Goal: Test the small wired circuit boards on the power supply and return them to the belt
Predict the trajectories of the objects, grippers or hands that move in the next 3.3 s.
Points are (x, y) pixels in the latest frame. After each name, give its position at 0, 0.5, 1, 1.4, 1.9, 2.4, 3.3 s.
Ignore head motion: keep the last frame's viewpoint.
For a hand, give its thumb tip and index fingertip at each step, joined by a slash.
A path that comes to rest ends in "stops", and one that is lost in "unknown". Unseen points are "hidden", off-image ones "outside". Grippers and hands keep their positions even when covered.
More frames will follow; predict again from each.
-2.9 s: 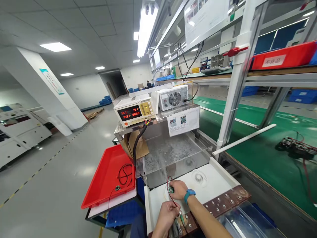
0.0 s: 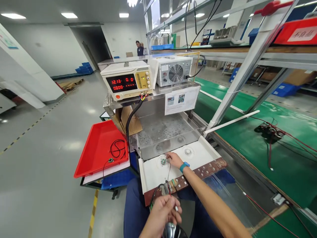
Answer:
left hand: (176, 194)/(179, 204) (175, 170)/(173, 171) (177, 172)/(173, 171) (177, 172)/(172, 171) (177, 171)/(172, 171) (176, 172)/(173, 171) (174, 175)/(172, 173)
right hand: (169, 158)/(163, 155) (164, 164)/(164, 159) stops

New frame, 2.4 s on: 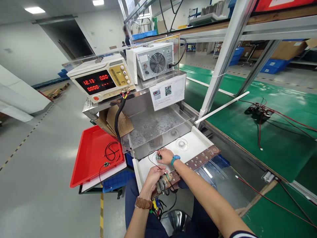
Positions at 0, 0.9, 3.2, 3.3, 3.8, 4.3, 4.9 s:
small round circuit board with red-black wire: hidden hidden outside outside (156, 157) (154, 161) (157, 159)
left hand: (169, 169)/(165, 168) (166, 172)/(165, 170) (204, 169)/(198, 160) (222, 178)/(213, 159) (166, 197)/(171, 197) (157, 196)/(166, 204) (165, 172)/(165, 170)
right hand: (158, 161)/(158, 156) (158, 161)/(158, 157) outside outside (157, 157)/(159, 152) (156, 162)/(157, 156) (157, 160)/(157, 155)

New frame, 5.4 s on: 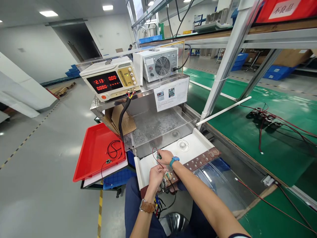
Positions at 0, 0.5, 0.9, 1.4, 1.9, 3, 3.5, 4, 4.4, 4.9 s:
small round circuit board with red-black wire: (159, 156) (159, 156) (159, 156) (159, 157) (160, 151) (311, 145) hidden hidden hidden hidden
small round circuit board with red-black wire: hidden hidden hidden hidden hidden outside outside outside (153, 159) (152, 160)
right hand: (158, 159)/(158, 154) (158, 160)/(158, 154) (158, 159)/(158, 154) (158, 160)/(158, 155) (158, 153)/(160, 149) (302, 146)/(311, 140) outside outside (160, 158)/(157, 155) (160, 154)/(158, 153)

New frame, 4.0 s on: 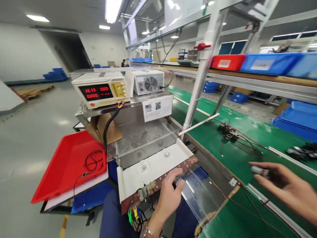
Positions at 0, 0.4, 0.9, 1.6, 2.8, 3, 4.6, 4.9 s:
small round circuit board with red-black wire: (261, 171) (138, 165) (136, 168) (142, 164) (144, 165) (144, 165) (238, 139) hidden
left hand: (183, 180)/(183, 172) (153, 193)/(161, 198) (150, 207)/(159, 216) (148, 173)/(146, 174) (152, 177)/(149, 176) (152, 177)/(150, 176) unknown
right hand: (258, 179)/(256, 165) (144, 167)/(141, 163) (145, 163)/(142, 163) (143, 170)/(141, 166) (144, 170)/(142, 165) (144, 170)/(142, 165) (231, 141)/(235, 137) outside

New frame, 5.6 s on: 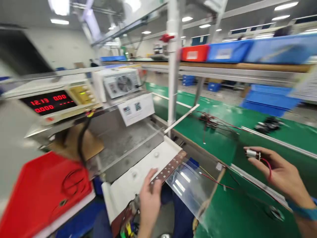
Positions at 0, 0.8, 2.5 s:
small round circuit board with red-black wire: (254, 155) (127, 179) (131, 175)
left hand: (157, 181)/(155, 172) (122, 237)/(122, 233) (139, 181)/(137, 186)
right hand: (249, 160)/(248, 148) (134, 177)/(126, 179) (133, 178)/(130, 176)

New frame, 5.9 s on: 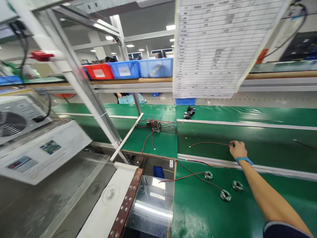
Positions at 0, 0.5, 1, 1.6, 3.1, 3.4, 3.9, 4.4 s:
small round circuit board with red-black wire: (232, 145) (117, 203) outside outside outside stops
right hand: (231, 145)/(230, 143) (143, 186)/(133, 188) outside outside outside stops

